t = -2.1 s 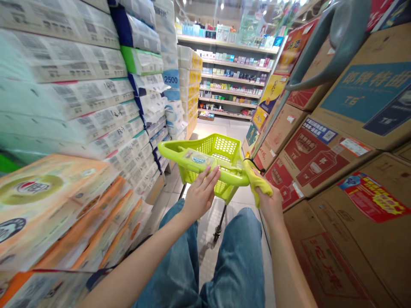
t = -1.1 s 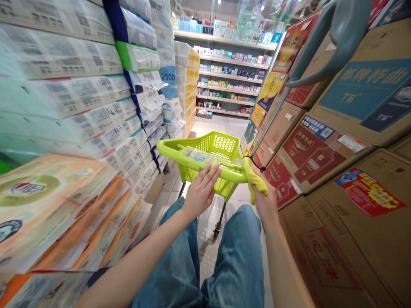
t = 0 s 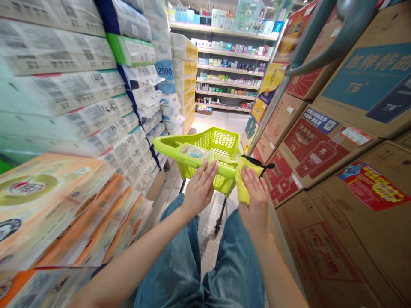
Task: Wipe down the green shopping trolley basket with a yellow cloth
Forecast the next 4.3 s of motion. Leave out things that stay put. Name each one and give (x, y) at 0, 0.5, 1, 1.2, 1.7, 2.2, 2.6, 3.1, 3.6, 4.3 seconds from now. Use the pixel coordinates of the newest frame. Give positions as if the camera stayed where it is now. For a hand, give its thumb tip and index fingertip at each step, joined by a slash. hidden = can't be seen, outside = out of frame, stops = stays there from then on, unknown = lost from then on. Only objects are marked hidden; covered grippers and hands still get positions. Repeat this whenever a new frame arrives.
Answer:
yellow cloth with black trim: (248, 175) (251, 176) (224, 176) (234, 180) (254, 172) (241, 176) (251, 175) (243, 180) (242, 174) (257, 173)
right hand: (243, 193)/(239, 168) (250, 183)/(246, 167) (219, 198)/(212, 173) (230, 201)/(223, 176) (252, 177)/(246, 164) (239, 194)/(231, 173) (251, 187)/(245, 168) (239, 197)/(233, 177) (235, 191)/(231, 168) (254, 174)/(250, 163)

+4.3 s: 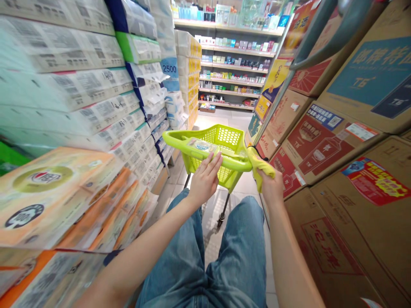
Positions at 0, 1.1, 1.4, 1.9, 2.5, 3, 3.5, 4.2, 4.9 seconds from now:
yellow cloth with black trim: (260, 167) (249, 167) (234, 167) (257, 167) (257, 167) (231, 167) (256, 165) (255, 169) (243, 163)
left hand: (214, 175)/(224, 157) (213, 176)/(224, 157) (213, 175)/(223, 157) (223, 177)/(225, 158) (219, 175)/(225, 158) stops
right hand: (257, 168)/(253, 158) (241, 182)/(238, 160) (231, 187)/(222, 165) (256, 178)/(251, 161) (258, 178)/(251, 162) (223, 185)/(217, 165) (257, 175)/(251, 160) (254, 178)/(249, 163) (241, 175)/(234, 158)

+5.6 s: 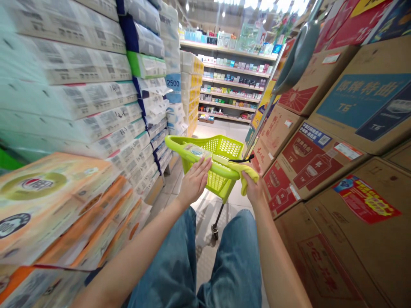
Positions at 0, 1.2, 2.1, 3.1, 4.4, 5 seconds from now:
green shopping trolley: (216, 161) (216, 173) (230, 181) (234, 182) (231, 177) (228, 175)
yellow cloth with black trim: (246, 175) (174, 184) (220, 186) (205, 113) (207, 112) (200, 106)
left hand: (207, 175)/(214, 161) (165, 157)/(168, 146) (185, 187)/(206, 190) (193, 182)/(215, 185) (191, 176)/(207, 176) (186, 175)/(204, 177)
right hand: (244, 170)/(238, 168) (174, 194)/(168, 177) (218, 190)/(216, 181) (210, 136)/(192, 124) (216, 130)/(194, 125) (211, 120)/(187, 113)

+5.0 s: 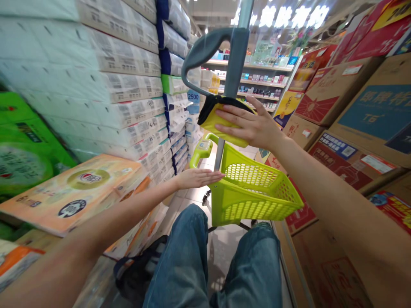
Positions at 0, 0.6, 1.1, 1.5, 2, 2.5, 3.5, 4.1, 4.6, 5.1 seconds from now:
yellow cloth with black trim: (225, 119) (226, 121) (226, 124) (222, 144) (218, 153) (219, 153) (229, 122) (229, 126) (224, 143) (220, 154)
right hand: (233, 130)/(214, 125) (229, 137)/(214, 130) (233, 141)/(214, 137) (232, 153)/(215, 153) (227, 167)/(212, 165) (227, 163)/(212, 162) (237, 133)/(220, 131) (236, 138)/(222, 135) (236, 150)/(220, 152) (231, 162)/(216, 164)

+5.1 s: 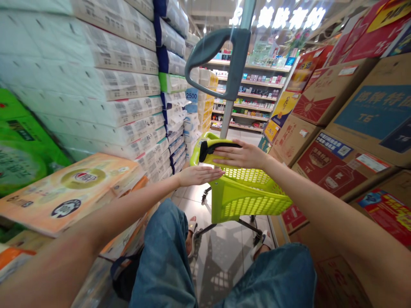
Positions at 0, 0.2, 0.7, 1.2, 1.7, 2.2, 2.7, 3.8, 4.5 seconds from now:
yellow cloth with black trim: (218, 152) (226, 115) (223, 131) (220, 148) (217, 157) (218, 150) (224, 124) (229, 112) (222, 146)
right hand: (229, 161)/(214, 162) (235, 129)/(218, 125) (233, 141)/(217, 139) (230, 157)/(215, 158) (228, 165)/(213, 167) (227, 160)/(212, 161) (230, 144)/(217, 135) (234, 127)/(218, 122) (235, 150)/(217, 156)

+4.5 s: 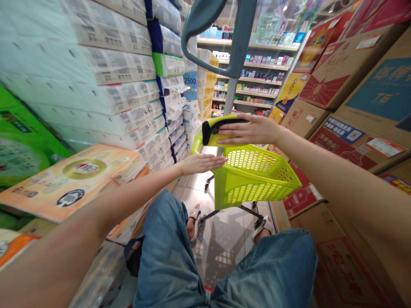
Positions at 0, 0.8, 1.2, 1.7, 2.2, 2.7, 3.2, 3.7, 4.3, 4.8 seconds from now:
yellow cloth with black trim: (223, 131) (230, 93) (226, 119) (222, 142) (221, 132) (228, 105) (230, 99) (223, 129) (220, 141) (227, 117)
right hand: (238, 136)/(219, 142) (241, 104)/(228, 94) (240, 126)/(223, 133) (234, 151)/(217, 154) (231, 144)/(215, 143) (235, 120)/(217, 118) (237, 114)/(221, 109) (236, 138)/(220, 137) (233, 149)/(216, 153) (233, 132)/(219, 129)

